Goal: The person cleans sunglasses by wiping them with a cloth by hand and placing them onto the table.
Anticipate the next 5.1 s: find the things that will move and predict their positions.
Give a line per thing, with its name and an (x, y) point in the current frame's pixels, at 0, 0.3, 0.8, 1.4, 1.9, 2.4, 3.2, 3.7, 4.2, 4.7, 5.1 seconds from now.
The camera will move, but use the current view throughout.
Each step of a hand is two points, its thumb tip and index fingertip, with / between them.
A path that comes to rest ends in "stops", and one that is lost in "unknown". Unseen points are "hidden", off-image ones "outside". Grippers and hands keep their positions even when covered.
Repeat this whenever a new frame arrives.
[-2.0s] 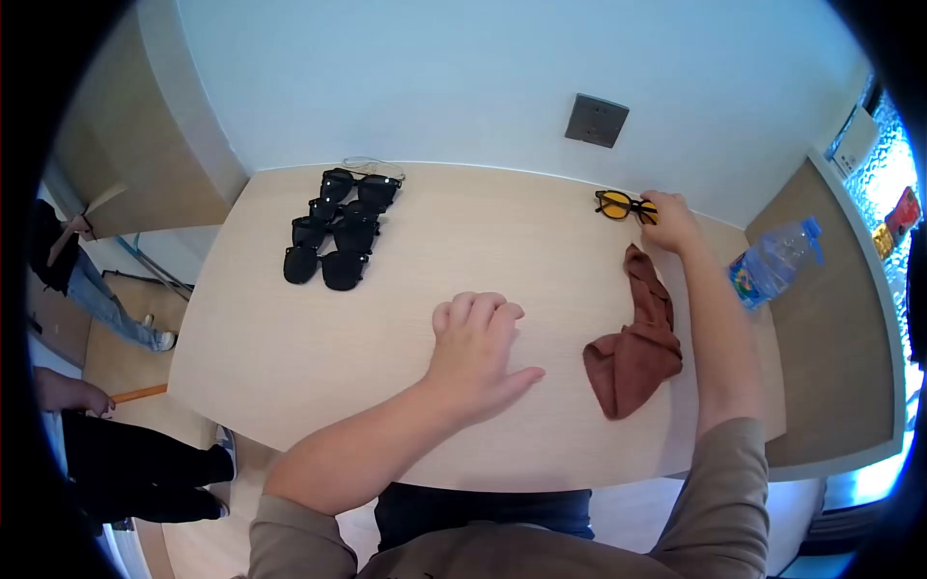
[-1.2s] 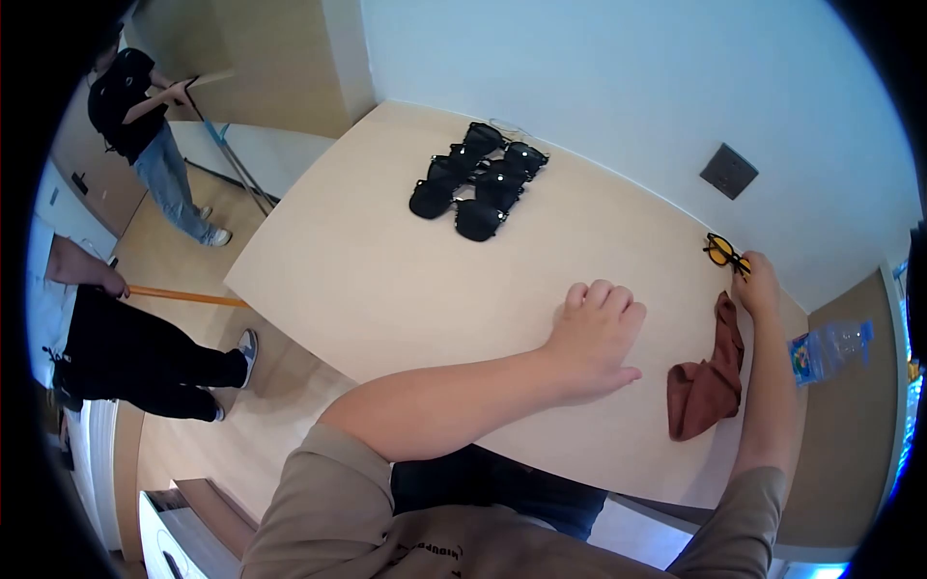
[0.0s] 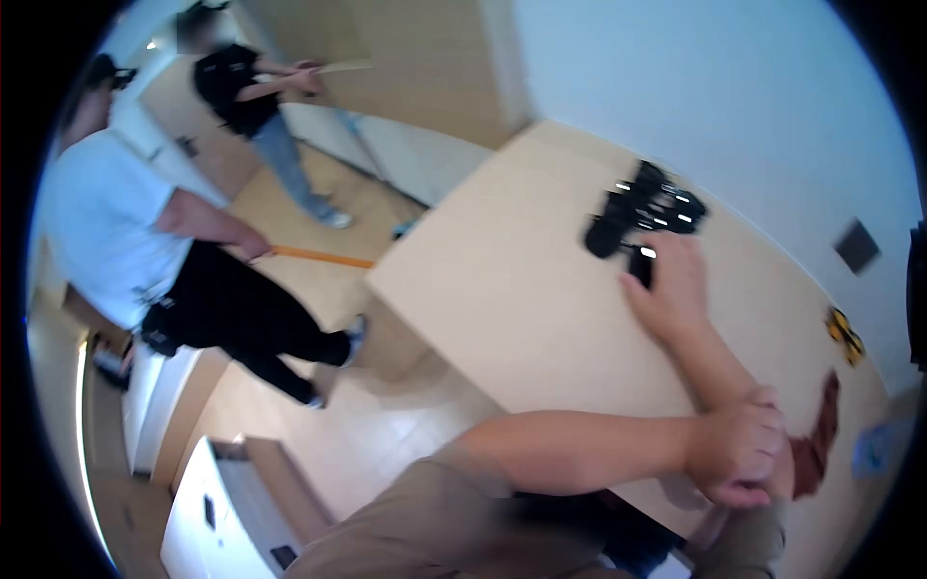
black sunglasses with chain-link arms: (620, 248) (625, 253) (620, 268) (612, 295) (614, 303) (618, 297) (804, 350) (786, 388) (772, 399) (770, 413) (770, 423)
left hand: (758, 499)/(743, 471) (757, 486)/(742, 458) (765, 482)/(744, 455) (759, 489)/(740, 460) (752, 495)/(739, 463) (759, 495)/(742, 465) (774, 415)/(769, 413) (758, 411)/(763, 401) (748, 419)/(750, 413) (750, 440)/(754, 434) (743, 463)/(748, 457)
right hand: (633, 277)/(648, 242) (638, 285)/(652, 246) (638, 298)/(646, 257) (632, 322)/(625, 277) (630, 316)/(628, 293) (641, 305)/(644, 291) (811, 358)/(817, 344) (795, 402)/(812, 375) (797, 400)/(814, 369) (795, 389)/(807, 378) (813, 378)/(807, 385)

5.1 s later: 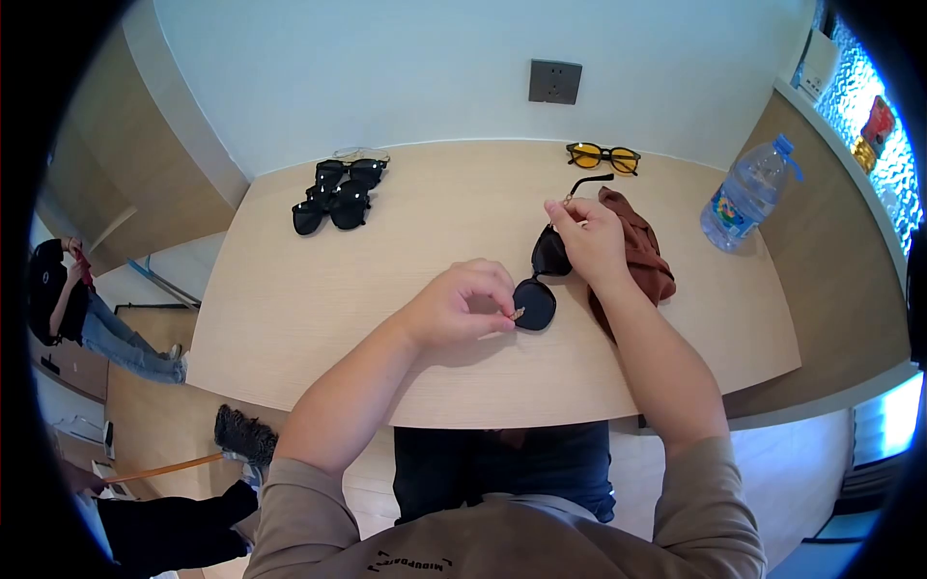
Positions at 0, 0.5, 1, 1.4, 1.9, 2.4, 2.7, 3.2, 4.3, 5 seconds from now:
black sunglasses with chain-link arms: (542, 275) (537, 283) (535, 284) (537, 284) (539, 279) (534, 259) (534, 258) (531, 257) (515, 270) (516, 274)
brown cloth: (643, 263) (643, 263) (643, 263) (625, 286) (598, 289) (546, 305) stops
left hand: (508, 327)/(502, 319) (504, 331)/(500, 321) (506, 336)/(509, 318) (505, 332)/(506, 319) (510, 318)/(509, 309) (511, 303)/(521, 289) (519, 326)/(533, 299) (501, 312)/(523, 283) (502, 273)/(514, 209) (508, 316)/(507, 208)
right hand: (548, 207)/(557, 218) (538, 223)/(555, 230) (537, 226)/(560, 207) (598, 294)/(606, 275) (592, 294)/(578, 283) (539, 310)/(551, 279) (542, 313)/(554, 278) (541, 320)/(552, 278) (540, 336)/(532, 287) (543, 337)/(535, 290)

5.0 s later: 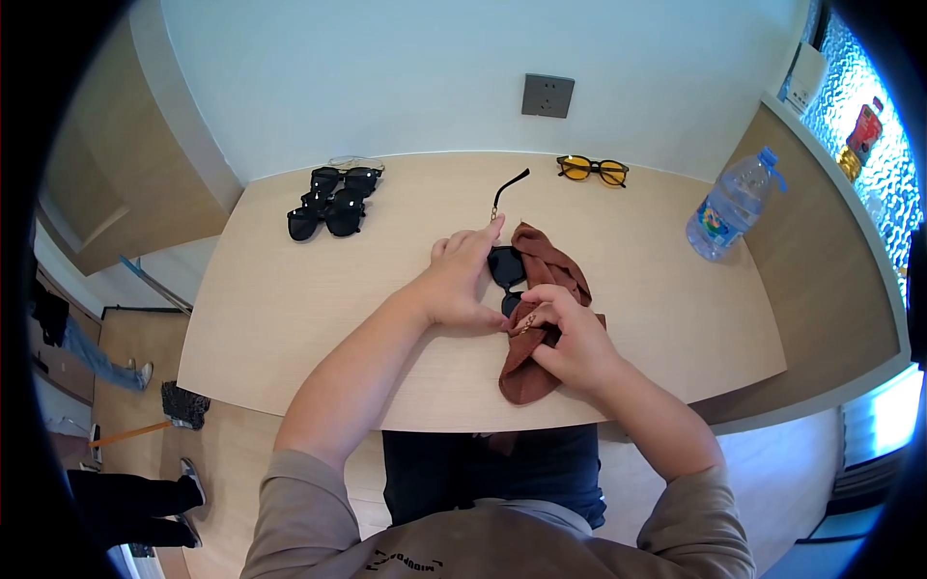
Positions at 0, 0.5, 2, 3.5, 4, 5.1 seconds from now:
black sunglasses with chain-link arms: (508, 282) (508, 281) (508, 273) (503, 273) (506, 277) (521, 267)
brown cloth: (539, 313) (535, 322) (534, 313) (529, 304) (534, 299) (595, 284)
left hand: (500, 323)/(500, 219) (501, 325)/(496, 216) (509, 325)/(500, 218) (509, 322)/(493, 219) (511, 326)/(493, 218) (512, 311)/(492, 199)
right hand: (534, 343)/(527, 297) (535, 333)/(532, 287) (539, 318)/(553, 274) (531, 343)/(540, 305) (536, 344)/(533, 309) (623, 258)/(627, 253)

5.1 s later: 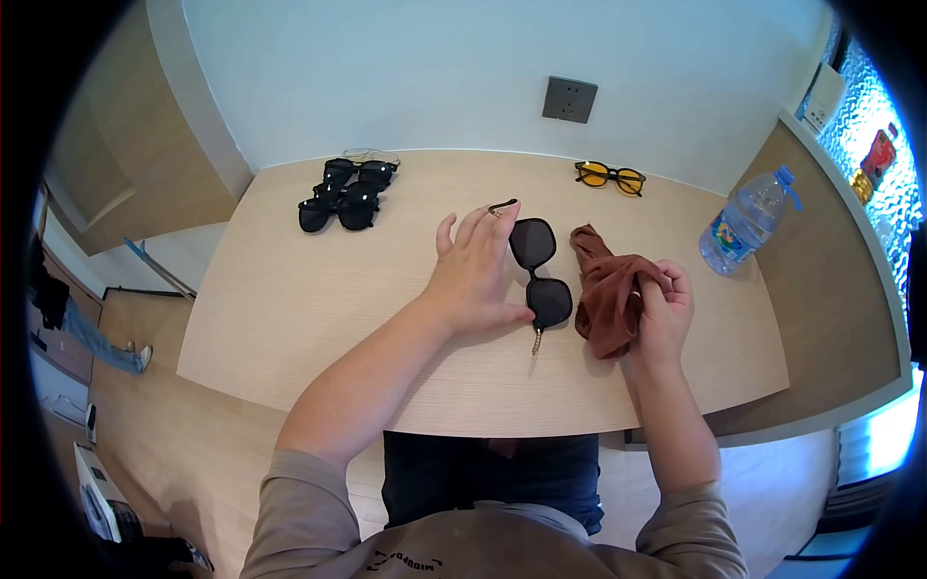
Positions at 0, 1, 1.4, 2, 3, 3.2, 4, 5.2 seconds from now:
black sunglasses with chain-link arms: (539, 272) (537, 270) (549, 259) (576, 243) (550, 239) (549, 231) (587, 302) (550, 237)
brown cloth: (611, 294) (576, 299) (576, 304) (592, 301) (555, 308) (548, 309) (558, 360) (559, 318)
left hand: (526, 316)/(514, 202) (533, 324)/(518, 206) (548, 318)/(525, 203) (542, 324)/(544, 255) (556, 288)/(554, 284) (545, 293)/(549, 279) (550, 345)/(554, 333) (549, 297)/(550, 287)
right hand: (641, 269)/(646, 265) (567, 310)/(567, 274) (568, 307)/(575, 269) (587, 283)/(594, 252) (566, 286)/(573, 251) (557, 277)/(562, 251) (595, 268)/(600, 247) (563, 293)/(559, 274)

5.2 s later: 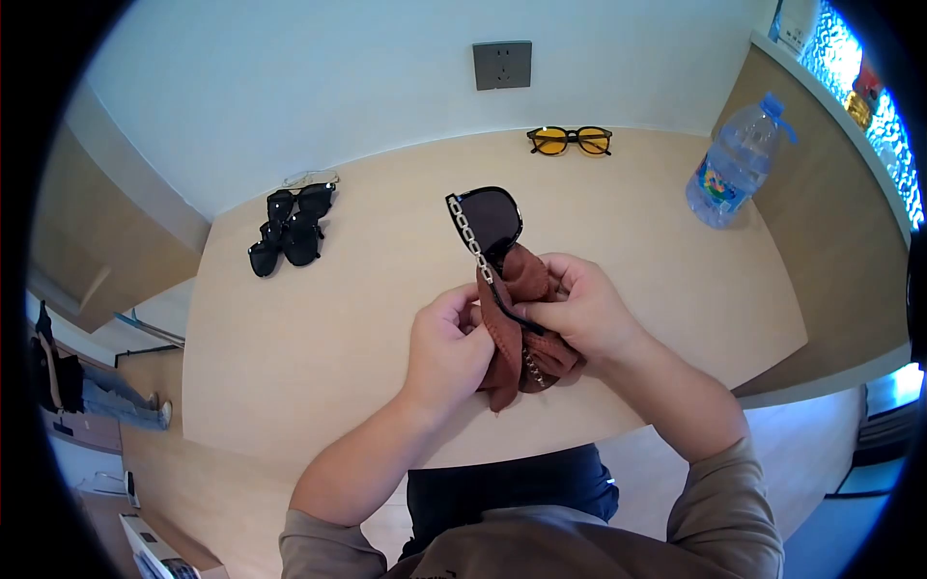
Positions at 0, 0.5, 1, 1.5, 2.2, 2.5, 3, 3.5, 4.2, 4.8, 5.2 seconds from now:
black sunglasses with chain-link arms: (491, 237) (489, 221) (518, 233) (538, 255) (539, 247) (534, 248) (509, 288) (480, 330) (520, 406) (514, 400) (513, 414)
brown cloth: (519, 330) (513, 319) (518, 328) (525, 345) (528, 338) (528, 338) (507, 368) (535, 312) (514, 330) (512, 331) (528, 350)
left hand: (502, 308)/(504, 293) (499, 307)/(505, 299) (497, 319)/(502, 314) (507, 339)/(511, 337) (503, 328)/(512, 329) (496, 325)/(507, 311) (470, 301)/(487, 291) (419, 262)/(410, 266) (486, 306)/(483, 305) (471, 300)/(464, 302) (494, 310)/(490, 310)
right hand: (517, 302)/(511, 279) (514, 296)/(514, 280) (523, 296)/(518, 282) (531, 289)/(517, 279) (528, 278)/(520, 274) (527, 283)/(519, 279) (510, 322)/(506, 312) (535, 271)/(519, 270) (492, 343)/(485, 286) (498, 350)/(486, 289) (502, 359)/(488, 307)

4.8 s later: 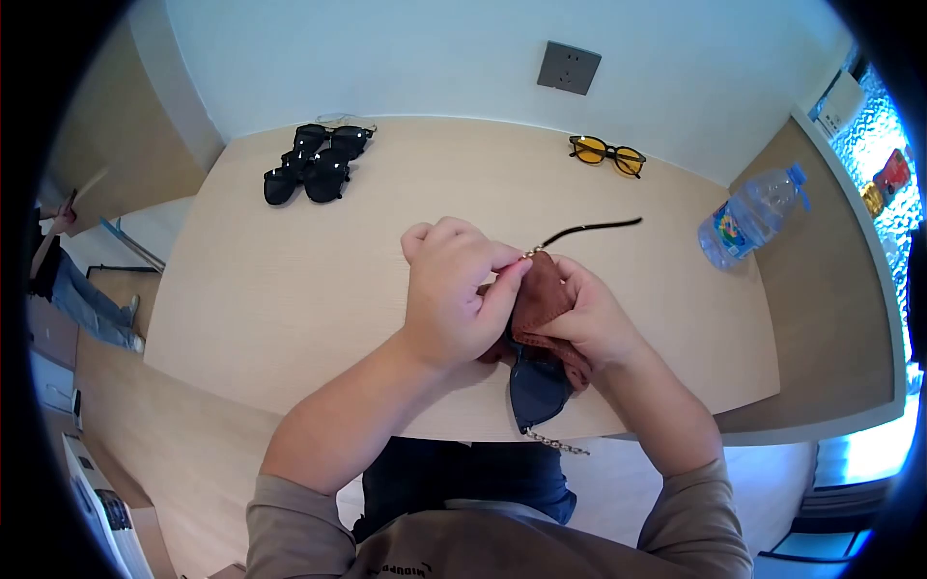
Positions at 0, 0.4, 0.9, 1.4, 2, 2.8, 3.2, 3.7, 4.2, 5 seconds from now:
black sunglasses with chain-link arms: (535, 376) (529, 391) (542, 383) (526, 346) (545, 383) (553, 380) (558, 360) (543, 385) (552, 355) (577, 371)
brown cloth: (540, 310) (550, 333) (552, 315) (557, 314) (554, 318) (553, 317) (568, 291) (554, 308) (580, 278) (578, 282)
left hand: (518, 267)/(514, 267) (535, 283)/(536, 281) (527, 281)/(529, 278) (504, 255)/(500, 254) (532, 285)/(529, 285) (532, 279)/(526, 281) (523, 275)/(516, 280) (535, 285)/(532, 282) (547, 300)/(539, 302) (564, 315)/(564, 266)
right hand: (526, 325)/(521, 265) (525, 336)/(518, 283) (526, 318)/(524, 269) (549, 323)/(526, 267) (528, 316)/(520, 277) (533, 317)/(524, 274) (556, 277)/(562, 241) (529, 302)/(550, 254) (584, 261)/(612, 228) (568, 272)/(589, 240)

